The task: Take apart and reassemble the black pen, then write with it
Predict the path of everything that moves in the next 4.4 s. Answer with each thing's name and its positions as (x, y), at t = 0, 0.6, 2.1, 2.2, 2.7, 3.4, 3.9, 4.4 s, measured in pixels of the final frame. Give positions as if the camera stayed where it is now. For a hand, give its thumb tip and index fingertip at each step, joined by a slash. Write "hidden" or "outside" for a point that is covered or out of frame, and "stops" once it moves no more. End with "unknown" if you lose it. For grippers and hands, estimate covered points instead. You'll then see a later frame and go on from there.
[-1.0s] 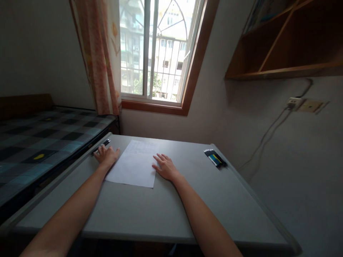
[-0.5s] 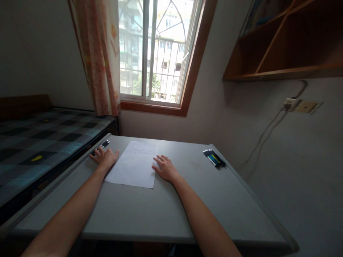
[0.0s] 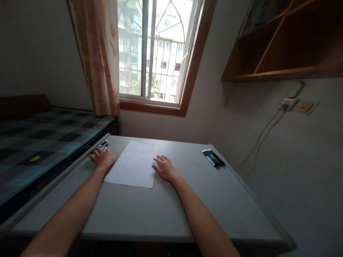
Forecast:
black pen: (105, 146) (112, 145) (159, 157) (159, 157) (157, 154) stops
left hand: (117, 152)/(108, 153) (112, 155)/(115, 149) (153, 165)/(154, 163) (152, 164)/(152, 165) (148, 158)/(150, 157) (148, 156)/(150, 153) (148, 155)/(147, 156) (151, 157)/(149, 156)
right hand: (153, 166)/(153, 159) (154, 166)/(153, 160) (166, 153)/(164, 154) (165, 153)/(164, 154) (169, 151)/(167, 151) (168, 151)/(167, 155) (167, 151)/(166, 157) (166, 151)/(166, 161)

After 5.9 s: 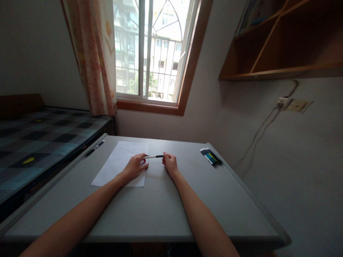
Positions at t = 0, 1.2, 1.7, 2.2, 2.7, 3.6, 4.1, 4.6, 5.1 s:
left hand: (147, 164)/(149, 158) (147, 163)/(149, 158) (148, 159)/(149, 155) (148, 158)/(147, 161) (148, 158)/(145, 162) (149, 159)/(145, 166) (149, 159)/(143, 166) stops

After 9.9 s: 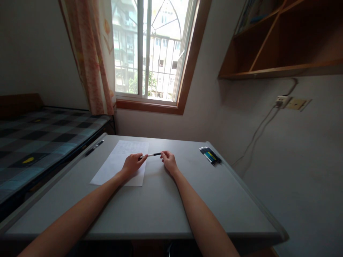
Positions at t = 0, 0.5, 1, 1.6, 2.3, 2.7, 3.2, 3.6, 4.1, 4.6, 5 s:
left hand: (147, 156)/(140, 163) (147, 156)/(141, 163) (147, 156)/(141, 163) (146, 156)/(141, 163) (147, 157)/(141, 163) (147, 157)/(141, 164) (148, 158)/(146, 157) (147, 157)/(145, 156) (146, 156)/(147, 153) stops

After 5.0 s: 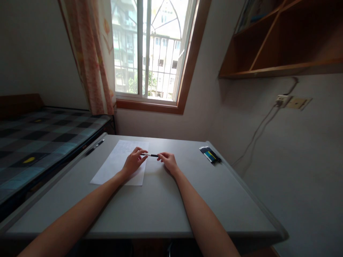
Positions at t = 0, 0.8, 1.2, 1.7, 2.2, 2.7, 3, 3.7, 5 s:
black pen: (148, 155) (144, 155) (145, 155) (145, 156) (145, 155) (144, 156) (144, 156) (143, 154) (139, 153)

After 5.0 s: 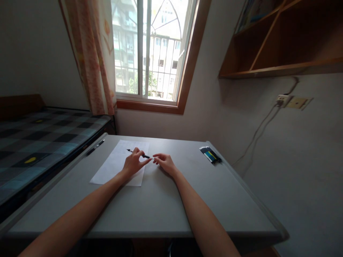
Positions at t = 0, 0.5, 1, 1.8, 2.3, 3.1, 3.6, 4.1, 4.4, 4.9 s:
small pen tip cone: (154, 158) (156, 156) (161, 155) stops
right hand: (155, 159)/(152, 158) (158, 155)/(158, 154) (161, 154)/(160, 153) (160, 154)/(161, 153) (160, 155)/(159, 154) stops

